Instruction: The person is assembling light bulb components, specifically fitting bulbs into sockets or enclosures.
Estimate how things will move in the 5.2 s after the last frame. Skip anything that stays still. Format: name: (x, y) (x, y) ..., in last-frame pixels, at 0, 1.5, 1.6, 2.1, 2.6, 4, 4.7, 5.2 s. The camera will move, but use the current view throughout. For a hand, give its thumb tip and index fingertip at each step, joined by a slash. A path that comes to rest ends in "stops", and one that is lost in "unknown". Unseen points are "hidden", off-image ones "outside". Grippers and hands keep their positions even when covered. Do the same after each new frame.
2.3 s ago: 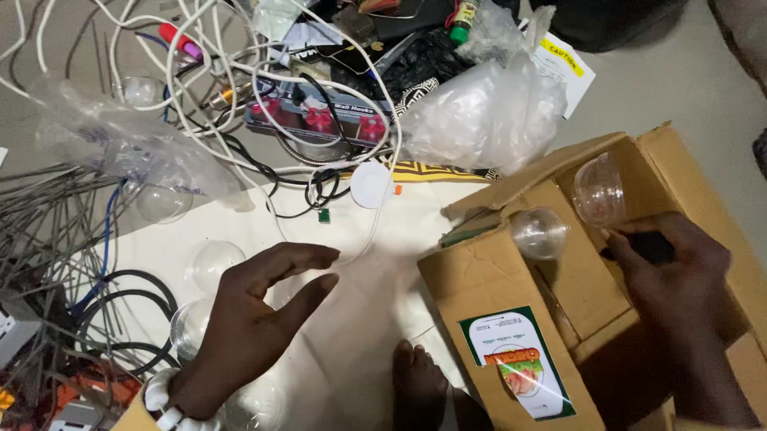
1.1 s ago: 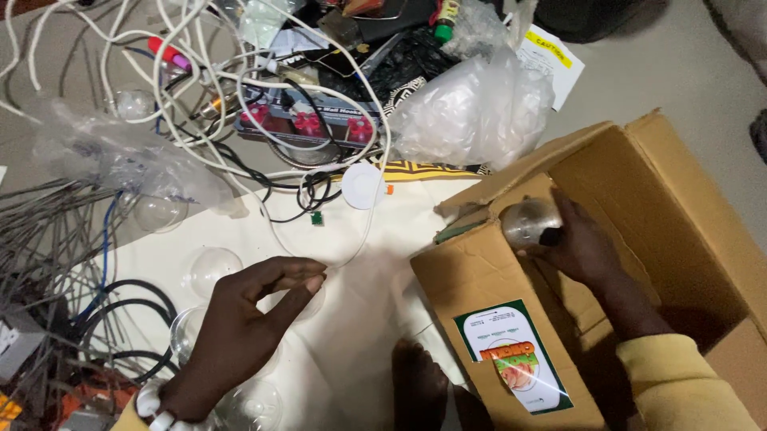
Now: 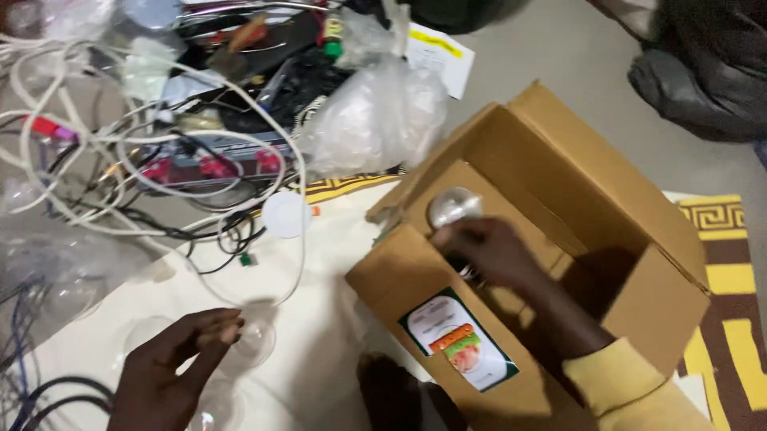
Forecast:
black cloth: (460, 254) (444, 228) (434, 237) (445, 232) (471, 208) (61, 414) (422, 202) hidden
stack of clear plastic domes: (454, 210) (434, 220) (423, 226) (422, 227) (407, 236) stops
clear plastic dome: (249, 341) (249, 341) (249, 341) (249, 341) (249, 341) (77, 365) (96, 365) (155, 337)
left hand: (229, 335)/(233, 319) (252, 324)/(250, 308) (249, 325)/(249, 309) (243, 332)/(244, 311) (192, 324)/(185, 315) outside/(49, 315) (21, 350)/(81, 321) (87, 318)/(145, 297)
right hand: (445, 248)/(447, 238) (421, 248)/(445, 190) (416, 257)/(435, 197) (416, 262)/(440, 181) (446, 223)/(459, 178) outside (425, 200)/(419, 188) (418, 251)/(418, 199)

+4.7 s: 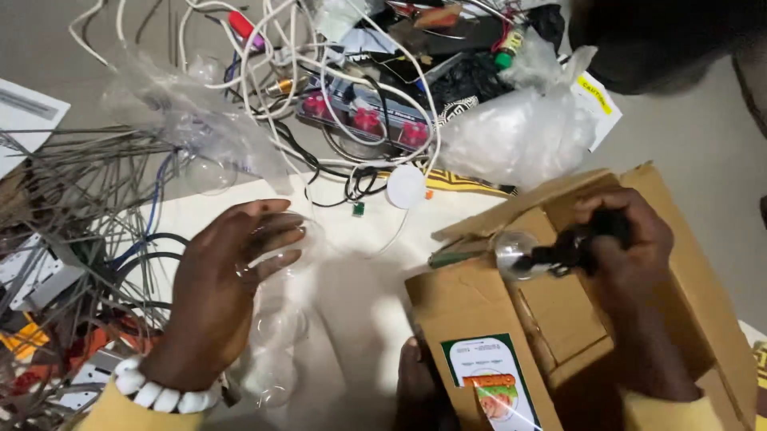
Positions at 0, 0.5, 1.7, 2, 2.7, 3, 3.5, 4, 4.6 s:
black cloth: (587, 239) hidden hidden (369, 249) (147, 237) (150, 196) (136, 222) (113, 278) (163, 186)
stack of clear plastic domes: (515, 254) (521, 255) (352, 288) (369, 300) stops
clear plastic dome: (285, 248) (334, 248) (275, 221) (266, 215) (161, 218) (155, 209) (141, 230) (122, 235) (141, 180)
left hand: (256, 211)/(287, 207) (310, 209)/(340, 211) (235, 193)/(274, 189) (213, 186)/(260, 187) (110, 187)/(138, 183) (116, 182)/(141, 180) (78, 200)/(130, 183) (63, 207)/(112, 196) (97, 166)/(128, 158)
right hand: (592, 240)/(591, 225) (521, 279)/(542, 231) (356, 326)/(336, 257) (346, 284)/(344, 213) (184, 275)/(120, 198) (159, 216)/(148, 193) (150, 231)/(113, 191) (140, 275)/(93, 284) (139, 206)/(137, 174)

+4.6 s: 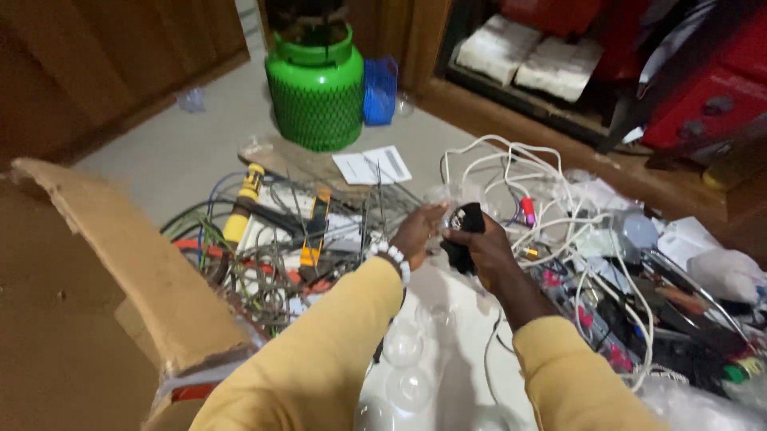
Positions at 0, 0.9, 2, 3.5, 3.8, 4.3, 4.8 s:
black cloth: (464, 233) (479, 185) (498, 220) (452, 247) (459, 246) (557, 207) (504, 207)
clear plastic dome: (449, 224) (459, 204) (472, 239) (457, 221) (461, 220) (493, 214) (487, 231)
left hand: (447, 206)/(454, 211) (461, 200)/(477, 191) (484, 257)/(490, 245) (451, 173)/(467, 189) (462, 183)/(474, 187) (491, 196)/(495, 197) (502, 260)/(479, 165)
right hand: (447, 234)/(456, 220) (489, 190)/(484, 178) (506, 235)/(511, 198) (462, 271)/(455, 232) (450, 275)/(462, 223) (549, 206)/(572, 182) (495, 223)/(493, 205)

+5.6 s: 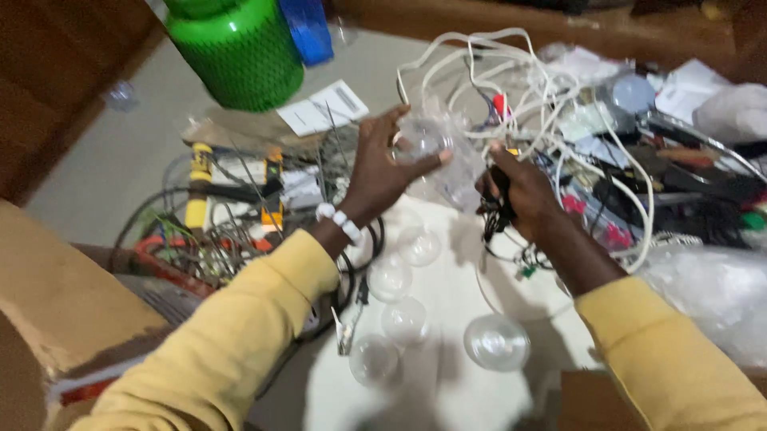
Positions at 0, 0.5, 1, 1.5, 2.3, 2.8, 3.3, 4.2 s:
black cloth: (496, 201) (506, 221) (514, 344) (493, 318) (466, 260) (415, 246) (442, 200) (377, 204)
clear plastic dome: (421, 142) (450, 212) (478, 318) (466, 307) hidden hidden hidden hidden
clear plastic dome: (388, 277) (388, 277) (388, 277) (388, 277) (388, 277) (361, 252) (346, 178) (323, 155)
left hand: (444, 166)/(405, 109) (450, 206)/(447, 186) (444, 227)/(439, 215) (453, 263)/(450, 250) (384, 251)/(386, 238) (377, 239)/(379, 239) (394, 149)/(426, 177) (376, 153)/(399, 166)
right hand: (502, 146)/(492, 189) (475, 222)/(482, 216) (506, 353)/(503, 342) (476, 339)/(473, 284) (445, 274)/(449, 232) (400, 262)/(415, 254) (425, 174)/(427, 179) (389, 248)/(375, 192)

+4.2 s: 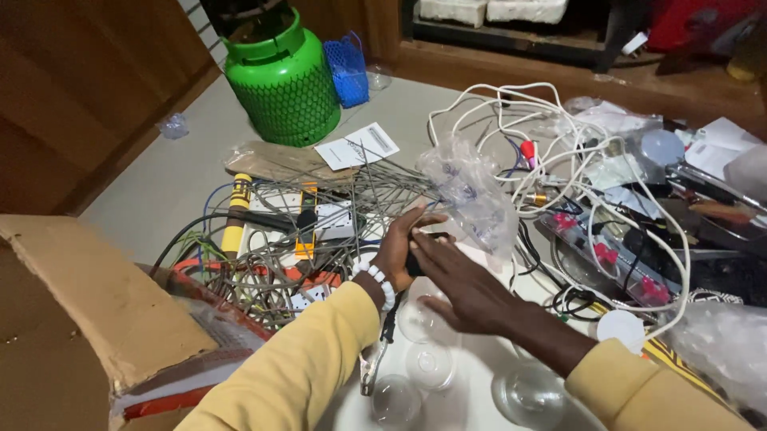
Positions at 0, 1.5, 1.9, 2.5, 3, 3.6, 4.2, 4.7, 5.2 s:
black cloth: (418, 255) (453, 242) (451, 231) (496, 224) (460, 206) (478, 226) (478, 205) (495, 204) (456, 217)
clear plastic dome: (429, 239) (452, 239) (446, 233) (453, 230) (456, 235) (464, 223) (477, 232) (479, 245) (456, 228)
left hand: (418, 205)/(439, 219) (450, 217)/(462, 220) (443, 207)/(456, 211) (439, 211)/(451, 211) (452, 223)/(467, 220) (469, 241)/(482, 205) (481, 252)/(493, 229) (482, 248)/(484, 206) (428, 185)/(471, 193)
right hand: (427, 299)/(417, 243) (448, 259)/(452, 244) (448, 245)/(448, 230) (471, 224)/(485, 204) (463, 217)/(463, 191) (491, 213)/(487, 203) (491, 193)/(479, 191) (492, 199)/(491, 182) (458, 229)/(453, 202)

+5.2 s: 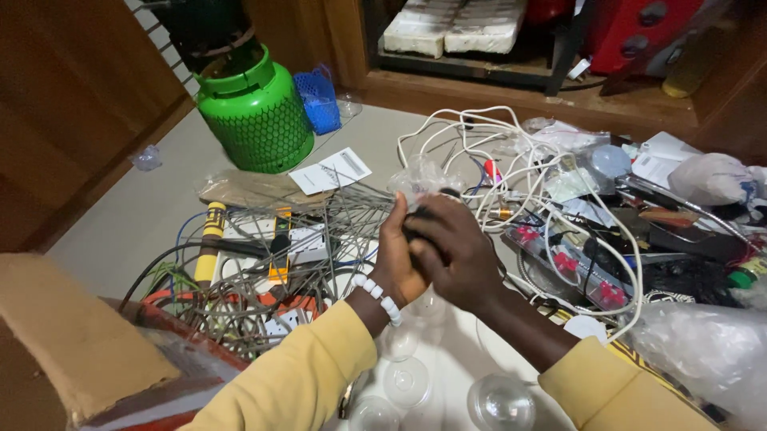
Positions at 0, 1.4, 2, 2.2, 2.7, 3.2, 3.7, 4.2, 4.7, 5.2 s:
black cloth: (422, 223) (437, 226) (438, 228) (420, 239) (420, 245) (420, 261) (480, 251) (541, 342) (532, 371) (484, 364)
stack of clear plastic domes: (501, 403) (501, 403) (501, 403) (501, 403) (501, 403) (501, 403) (501, 403) (501, 403) (501, 403) (459, 348)
clear plastic dome: (422, 233) (419, 242) (417, 238) (416, 236) (418, 242) (420, 250) (434, 249) (501, 339) (482, 371) (466, 360)
left hand: (394, 194)/(436, 200) (406, 203)/(422, 212) (401, 203)/(428, 208) (405, 201)/(433, 207) (413, 215)/(426, 219) (407, 215)/(431, 222) (414, 218)/(431, 232) (419, 239)/(429, 253) (463, 332)/(457, 330) (454, 382)/(462, 344)
right hand: (424, 235)/(418, 208) (417, 251)/(433, 199) (443, 246)/(421, 216) (427, 258)/(416, 220) (424, 255)/(415, 232) (428, 277)/(423, 247) (465, 247)/(464, 223) (502, 331)/(507, 331) (495, 363)/(503, 355) (482, 394)/(466, 331)

